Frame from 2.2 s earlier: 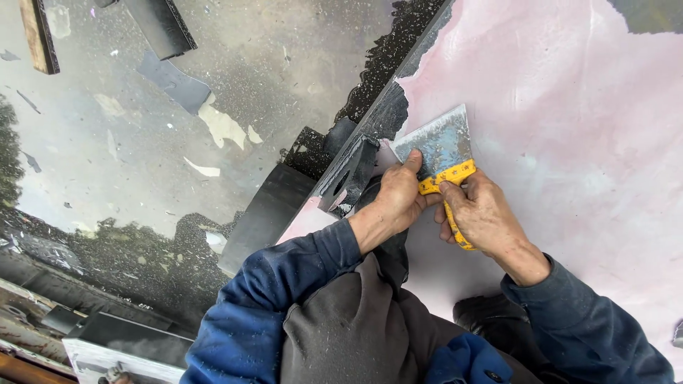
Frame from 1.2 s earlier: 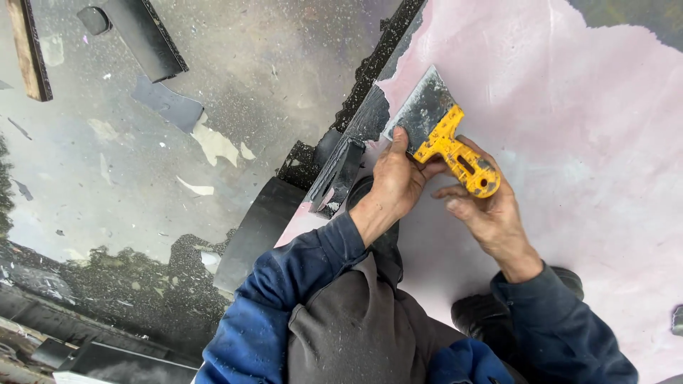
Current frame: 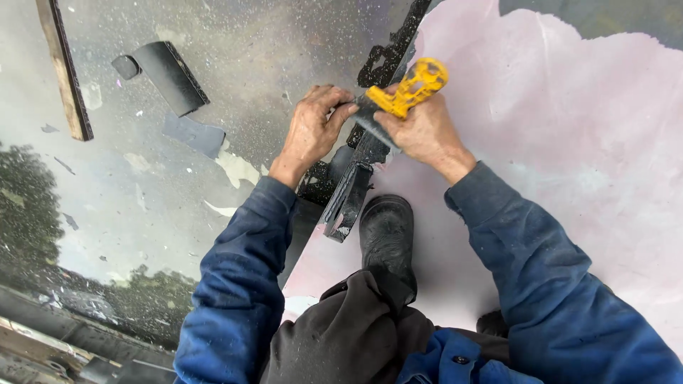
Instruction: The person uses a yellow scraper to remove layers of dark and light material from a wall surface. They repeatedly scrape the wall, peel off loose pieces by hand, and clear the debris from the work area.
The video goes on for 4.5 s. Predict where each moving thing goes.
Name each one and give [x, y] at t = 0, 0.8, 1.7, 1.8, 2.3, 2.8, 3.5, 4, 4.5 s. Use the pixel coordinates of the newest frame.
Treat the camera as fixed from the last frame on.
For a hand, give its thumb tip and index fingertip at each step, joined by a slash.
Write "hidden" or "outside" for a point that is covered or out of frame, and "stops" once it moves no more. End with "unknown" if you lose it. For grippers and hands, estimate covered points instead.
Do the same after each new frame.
scraper with yellow handle: [395, 102] [401, 174] [397, 157] [403, 147] [434, 83] [444, 83] [444, 76] [436, 63] [429, 29]
left hand: [359, 107]/[356, 96] [377, 127]/[375, 149] [373, 101]/[374, 116] [384, 95]/[381, 108] [427, 24]/[419, 43] [423, 78]/[420, 92] [434, 13]/[430, 30] outside/[428, 17] outside
right hand: [383, 114]/[390, 92] [401, 167]/[382, 146] [400, 133]/[386, 111] [406, 127]/[393, 104] [441, 88]/[435, 46] [443, 121]/[435, 89] [451, 62]/[450, 27] [445, 42]/[448, 15] [437, 21]/[442, 4]

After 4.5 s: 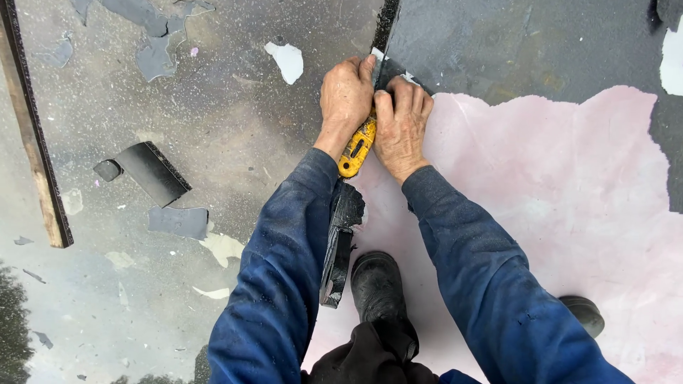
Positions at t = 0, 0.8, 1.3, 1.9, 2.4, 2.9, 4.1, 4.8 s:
scraper with yellow handle: [372, 115] [449, 172] [425, 148] [435, 110] [456, 144] [480, 71] [409, 208] [399, 157]
left hand: [372, 57]/[363, 78] [402, 106]/[410, 142] [411, 123]/[416, 138] [430, 71]/[433, 93] [444, 110]/[443, 125] [455, 41]/[452, 64] [397, 230]/[411, 237] [330, 183]/[332, 176]
right hand: [377, 110]/[378, 98] [454, 164]/[443, 137] [429, 140]/[429, 125] [446, 110]/[445, 91] [462, 128]/[465, 116] [512, 47]/[513, 34] [409, 209]/[415, 183] [392, 157]/[393, 131]

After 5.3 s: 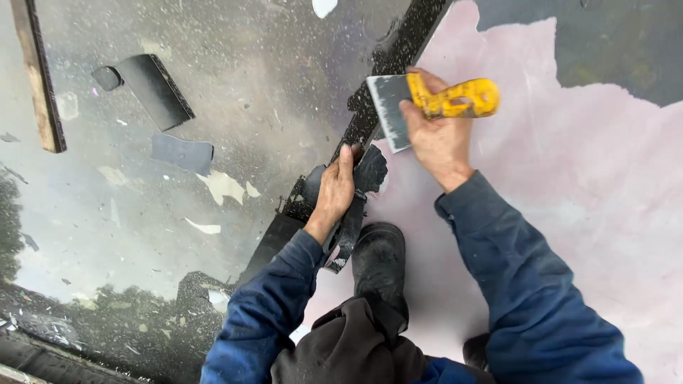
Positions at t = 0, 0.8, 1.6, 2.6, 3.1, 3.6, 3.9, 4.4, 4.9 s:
scraper with yellow handle: [423, 99] [479, 115] [448, 158] [458, 146] [423, 177] [389, 180] [392, 156] [391, 165] [402, 135]
left hand: [345, 143]/[356, 142] [335, 174]/[343, 178] [336, 178]/[342, 183] [332, 167]/[339, 171] [334, 157]/[331, 166] [382, 135]/[380, 148] [386, 131]/[383, 139] [388, 135]/[390, 144] [395, 115]/[395, 117]
right hand: [417, 97]/[431, 64] [437, 120]/[449, 99] [409, 174]/[415, 160] [414, 154]/[419, 143] [419, 179]/[416, 156] [395, 165]/[390, 145] [391, 191]/[387, 172] [399, 170]/[393, 143] [404, 180]/[396, 159]

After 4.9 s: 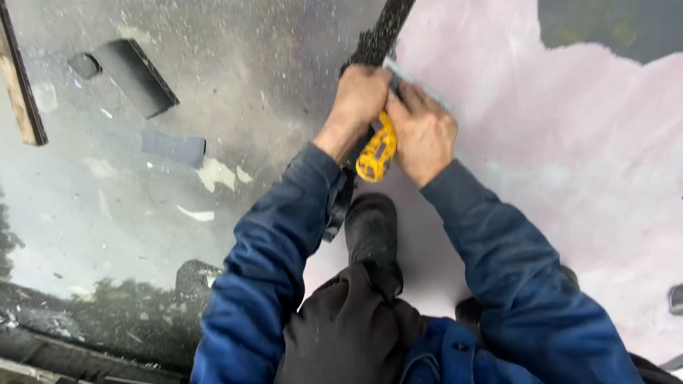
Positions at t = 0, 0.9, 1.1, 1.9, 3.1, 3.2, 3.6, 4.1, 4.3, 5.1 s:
scraper with yellow handle: [388, 123] [406, 124] [405, 120] [393, 150] [400, 181] [431, 189] [397, 235] [386, 231] [385, 224] [387, 217]
left hand: [382, 104]/[381, 106] [362, 121]/[364, 102] [360, 120]/[363, 110] [325, 97]/[330, 86] [342, 164]/[339, 162] [335, 167]/[332, 165] [385, 247]/[395, 249] [370, 220]/[377, 227] [371, 212]/[383, 219] [368, 202]/[375, 200]
right hand: [392, 166]/[383, 145] [393, 130]/[397, 113] [393, 131]/[399, 115] [386, 160]/[389, 142] [395, 192]/[393, 183] [414, 190]/[416, 176] [396, 229]/[376, 211] [384, 218]/[371, 200] [386, 219]/[372, 201] [388, 210]/[375, 194]

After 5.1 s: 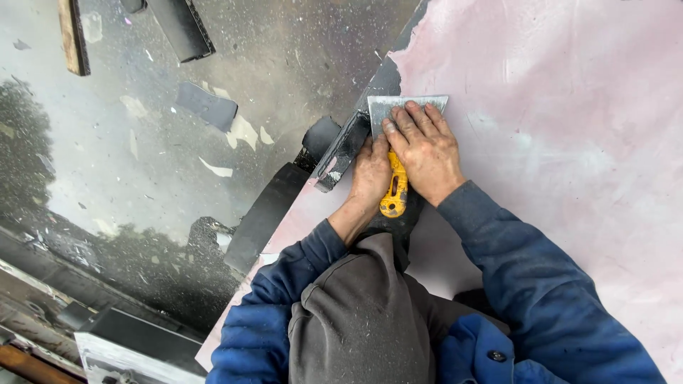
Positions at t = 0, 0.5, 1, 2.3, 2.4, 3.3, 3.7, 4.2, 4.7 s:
scraper with yellow handle: [399, 156] [404, 154] [367, 163] [394, 148] [391, 151] [360, 157] [399, 136] [403, 139] [366, 173]
left hand: [382, 138]/[391, 140] [382, 131]/[391, 128] [290, 144]/[307, 152] [323, 189]/[310, 184] [323, 189]/[311, 183] [243, 146]/[260, 145] [248, 152]/[266, 150] [245, 151]/[266, 147] [241, 147]/[264, 142]
right hand: [401, 145]/[390, 126] [404, 140]/[392, 120] [366, 166]/[350, 154] [370, 170]/[384, 147] [368, 175]/[380, 150] [359, 171]/[361, 160] [361, 154]/[364, 128] [377, 150]/[380, 110] [357, 176]/[358, 144]

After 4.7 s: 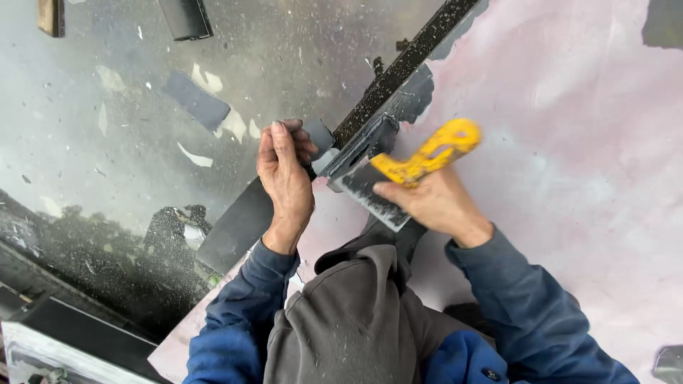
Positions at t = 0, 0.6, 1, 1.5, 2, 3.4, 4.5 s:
scraper with yellow handle: [401, 173] [404, 176] [409, 171] [544, 106] [444, 155] [375, 218] [384, 228]
left hand: [276, 129]/[298, 128] [278, 129]/[304, 126] [278, 132]/[305, 129] [265, 129]/[292, 128] [276, 126]/[302, 124] [347, 188]/[361, 170] [352, 198]/[363, 183]
right hand: [393, 175]/[396, 142] [393, 181]/[400, 147] [386, 189]/[391, 159] [430, 166]/[428, 137] [414, 170]/[421, 145] [388, 204]/[378, 180] [391, 210]/[382, 190]

